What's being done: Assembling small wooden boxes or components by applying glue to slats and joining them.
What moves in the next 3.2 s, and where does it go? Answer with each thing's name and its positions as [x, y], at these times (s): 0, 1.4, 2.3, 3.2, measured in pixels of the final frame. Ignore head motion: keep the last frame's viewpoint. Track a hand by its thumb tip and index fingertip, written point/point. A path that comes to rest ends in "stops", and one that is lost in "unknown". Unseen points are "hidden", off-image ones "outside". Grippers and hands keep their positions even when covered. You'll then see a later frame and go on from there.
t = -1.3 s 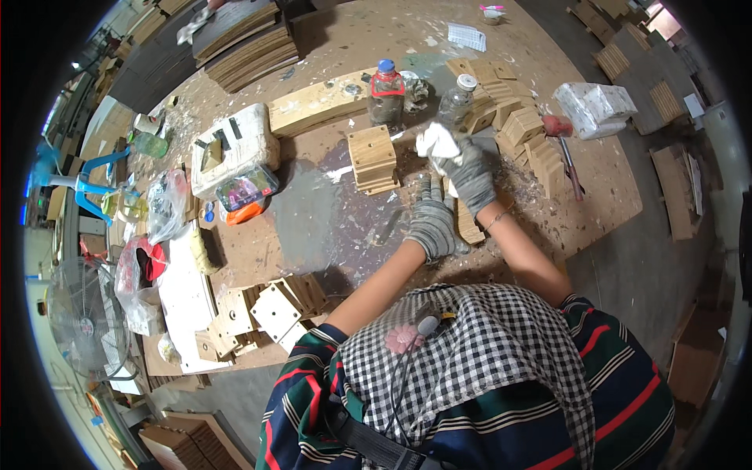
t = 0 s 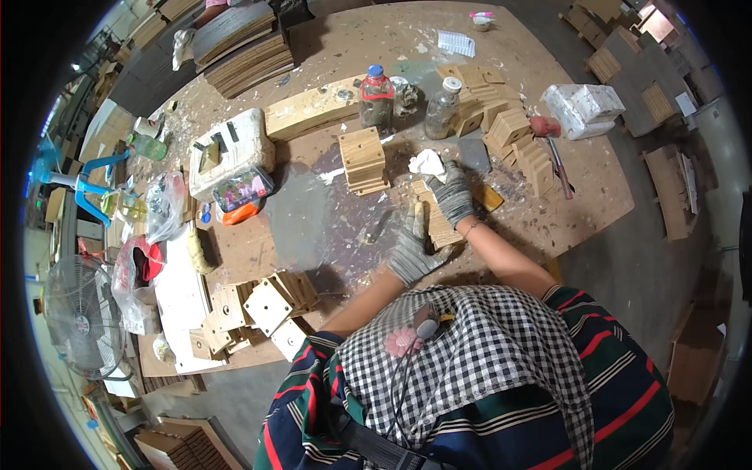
white cloth rag: [427, 163] [426, 166] [432, 156] [406, 197]
left hand: [456, 253]/[429, 202] [424, 203]/[442, 195] [407, 186]/[445, 193] [449, 244]/[439, 194]
right hand: [428, 177]/[434, 164] [426, 179]/[437, 169] [429, 169]/[436, 157] [420, 197]/[411, 191]

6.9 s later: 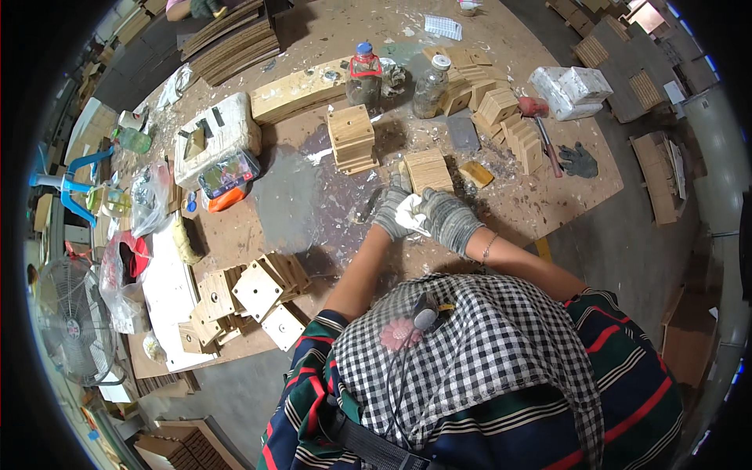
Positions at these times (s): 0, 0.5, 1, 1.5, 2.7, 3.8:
white cloth rag: [410, 214] [403, 199] [403, 222] [404, 203] [496, 67] [423, 51]
left hand: [419, 187]/[437, 188] [429, 203]/[435, 193] [419, 206]/[411, 182] [435, 217]/[436, 195] [402, 165]/[436, 172] [424, 189]/[429, 170]
right hand: [416, 215]/[420, 203] [414, 208]/[416, 193] [415, 222]/[421, 214] [418, 213]/[417, 199] [490, 72]/[485, 53] [432, 46]/[436, 37]

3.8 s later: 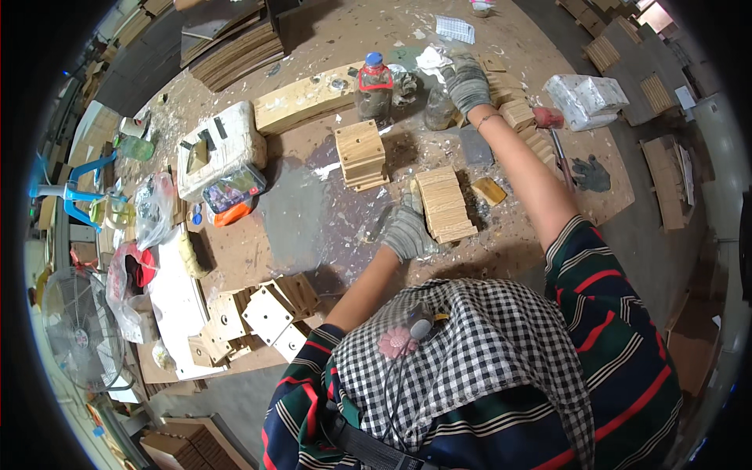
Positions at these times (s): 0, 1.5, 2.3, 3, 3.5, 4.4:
white cloth rag: [432, 61] [443, 72] [444, 72] [442, 69] [441, 71] [530, 115]
clear bottle with white cap: [441, 103] [440, 104] [442, 103] [440, 103] [439, 104] [538, 53]
left hand: [433, 210]/[438, 187] [409, 184]/[442, 188] [416, 192]/[442, 189] [407, 184]/[443, 188] unknown
right hand: [442, 56]/[446, 46] [442, 85]/[453, 64] [443, 80]/[454, 65] [441, 83]/[449, 63] [442, 80]/[450, 66] [507, 99]/[514, 86]

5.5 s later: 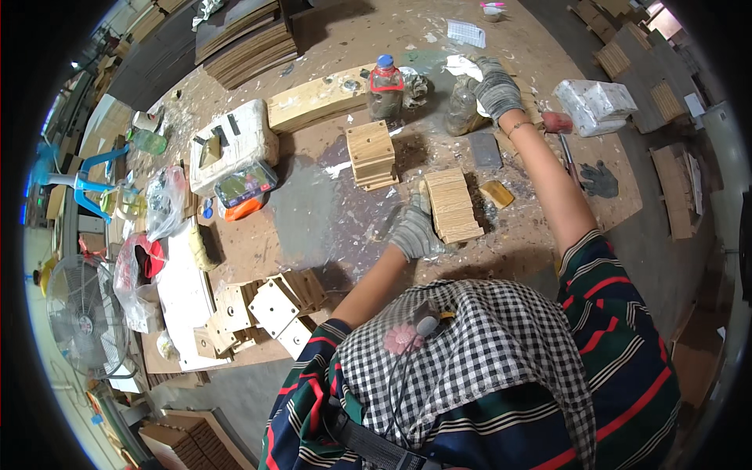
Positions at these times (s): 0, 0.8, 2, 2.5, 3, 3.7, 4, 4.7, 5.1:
white cloth rag: [463, 68] [413, 182] [410, 204] [418, 181] [424, 219] [445, 231] [422, 176] [454, 187] [490, 257]
stack of square wooden plates: [454, 206] [444, 223] [438, 211] [447, 219] [446, 189] [447, 192] [452, 214] [444, 206] [447, 203]
left hand: [417, 185]/[450, 186] [452, 243]/[445, 198] [439, 227]/[442, 199] [461, 247]/[451, 194] [454, 241]/[455, 209] [424, 197]/[458, 199] [447, 214]/[453, 192] [422, 190]/[449, 190] [431, 200]/[451, 195]
right hand: [465, 76]/[471, 57] [417, 199]/[411, 183] [437, 205]/[434, 198] [428, 193]/[418, 179] [434, 231]/[423, 219] [451, 229]/[447, 221] [424, 180]/[423, 168] [463, 196]/[460, 178] [491, 248]/[486, 232]

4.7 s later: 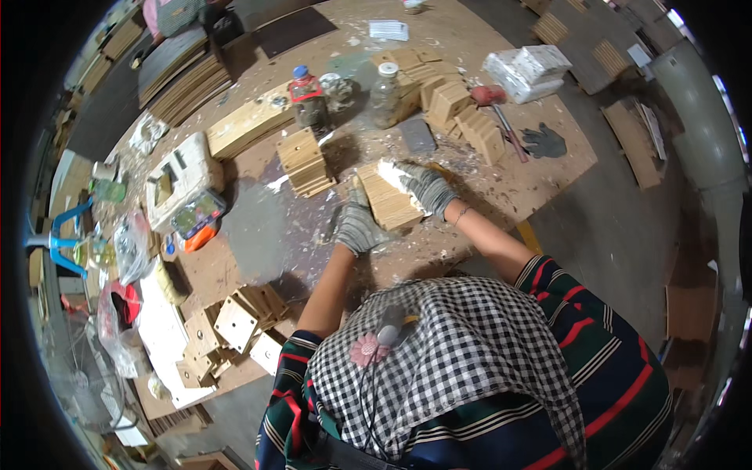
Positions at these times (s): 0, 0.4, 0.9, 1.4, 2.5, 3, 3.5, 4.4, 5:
white cloth rag: [394, 176] [442, 238] [358, 176] [389, 226] [484, 176] [344, 176] [400, 166] [407, 151] [406, 150]
stack of square wooden plates: [388, 197] [390, 193] [394, 206] [392, 184] [394, 193] [393, 194] [391, 196] [409, 186] [417, 181]
left hand: [362, 185]/[391, 181] [372, 193]/[394, 186] [401, 226]/[386, 186] [400, 220]/[371, 177] [358, 177]/[393, 180] [370, 200]/[393, 202] [351, 179]/[395, 184] [403, 182]/[393, 159] [409, 162]/[413, 169]
right hand: [404, 183]/[398, 167] [441, 228]/[434, 214] [365, 183]/[356, 177] [398, 242]/[385, 232] [497, 177]/[484, 161] [353, 176]/[345, 157] [404, 161]/[395, 153] [407, 149]/[396, 145] [411, 141]/[402, 147]

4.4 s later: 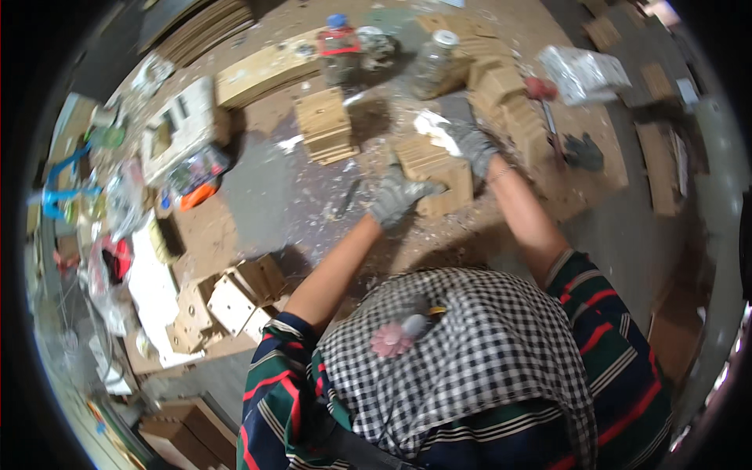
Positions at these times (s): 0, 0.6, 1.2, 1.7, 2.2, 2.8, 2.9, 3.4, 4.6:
white cloth rag: [435, 129] [435, 128] [442, 164] [445, 137] [514, 130] [481, 227] [479, 229] [472, 233] [395, 226]
stack of square wooden plates: [435, 174] [444, 169] [405, 138] [409, 110] [406, 126] stops
square wooden plate with holes: hidden [446, 165] [406, 127] [409, 98] [410, 102] [410, 102] [403, 96] [402, 86] [374, 236]
left hand: [431, 174]/[422, 142] [440, 149]/[440, 154] [403, 110]/[409, 118] [411, 85]/[405, 91] [404, 194]/[403, 179] [403, 138]/[388, 94] [398, 118]/[376, 56] [397, 107]/[374, 57] [390, 252]/[354, 215]
right hand: [436, 128]/[424, 120] [442, 120]/[430, 123] [428, 107]/[418, 107] [427, 100]/[427, 100] [514, 110]/[501, 101] [488, 204]/[473, 197] [494, 207]/[480, 197] [486, 224]/[477, 203] [396, 230]/[397, 215]

